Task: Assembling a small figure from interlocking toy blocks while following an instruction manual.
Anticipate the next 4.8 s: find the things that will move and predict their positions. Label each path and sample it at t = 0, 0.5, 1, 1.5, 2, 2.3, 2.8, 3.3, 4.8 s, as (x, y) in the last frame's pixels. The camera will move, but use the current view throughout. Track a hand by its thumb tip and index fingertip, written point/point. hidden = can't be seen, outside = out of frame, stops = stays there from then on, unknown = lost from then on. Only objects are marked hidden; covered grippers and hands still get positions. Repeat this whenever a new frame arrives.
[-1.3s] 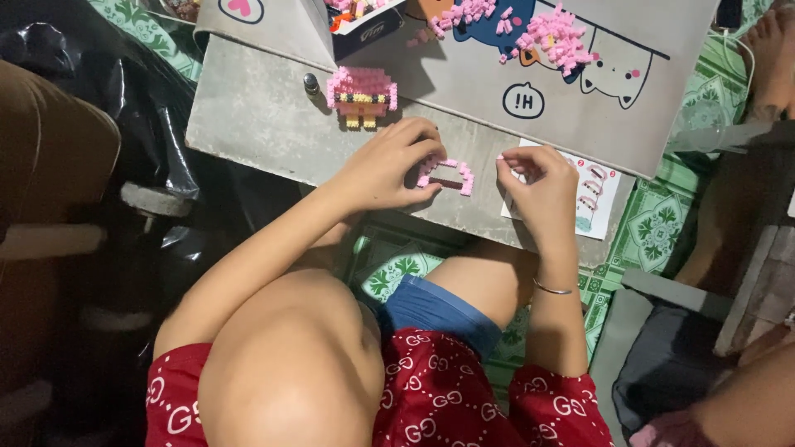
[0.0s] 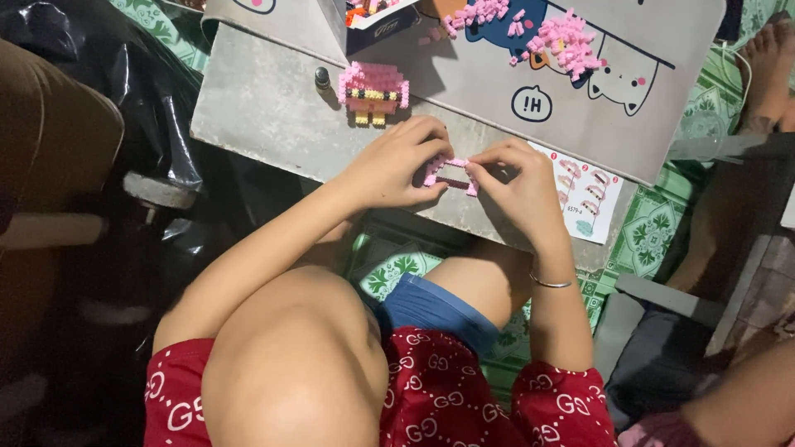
pink and yellow block figure: (371, 92) (371, 92) (371, 92) (371, 92) (371, 92) (371, 92) (376, 90) (462, 168) (472, 177)
pink arch-shaped block assembly: (451, 171) (451, 171) (451, 172) (448, 170) (456, 171) (459, 177) (470, 189) (510, 181) (480, 157)
left hand: (444, 187)/(447, 156) (444, 187)/(447, 156) (443, 187)/(446, 156) (444, 188)/(446, 157) (446, 188)/(451, 156) (456, 191)/(473, 145) (362, 120)/(365, 78) (444, 191)/(473, 145) (457, 177)/(476, 171)
right hand: (468, 170)/(468, 164) (468, 169)/(466, 163) (466, 170)/(467, 165) (466, 171)/(466, 171) (475, 197)/(491, 156) (460, 195)/(475, 169) (468, 209)/(485, 181) (506, 199)/(529, 178) (470, 195)/(480, 177)

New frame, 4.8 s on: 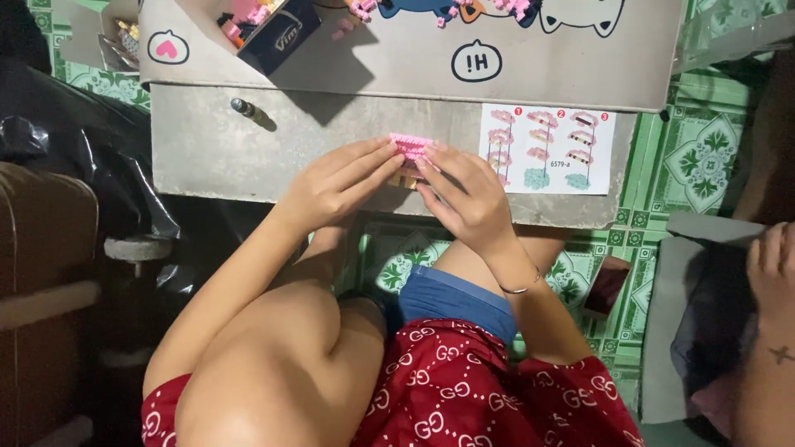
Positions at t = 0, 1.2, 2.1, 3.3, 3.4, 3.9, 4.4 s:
pink and yellow block figure: (407, 166) (416, 154) (429, 196) (431, 252) (434, 251) (424, 221) (432, 213)
pink arch-shaped block assembly: (410, 144) (412, 179) (425, 231) (419, 297) (422, 294) (410, 258) (414, 243)
left hand: (385, 173)/(404, 161) (403, 200)/(402, 156) (412, 243)/(420, 220) (399, 326)/(401, 285) (397, 326)/(399, 283) (386, 280)/(394, 241) (396, 267)/(410, 215)
right hand: (420, 183)/(417, 165) (427, 204)/(440, 165) (428, 251)/(440, 220) (438, 329)/(476, 299) (430, 312)/(530, 331) (418, 289)/(455, 201) (432, 278)/(459, 201)

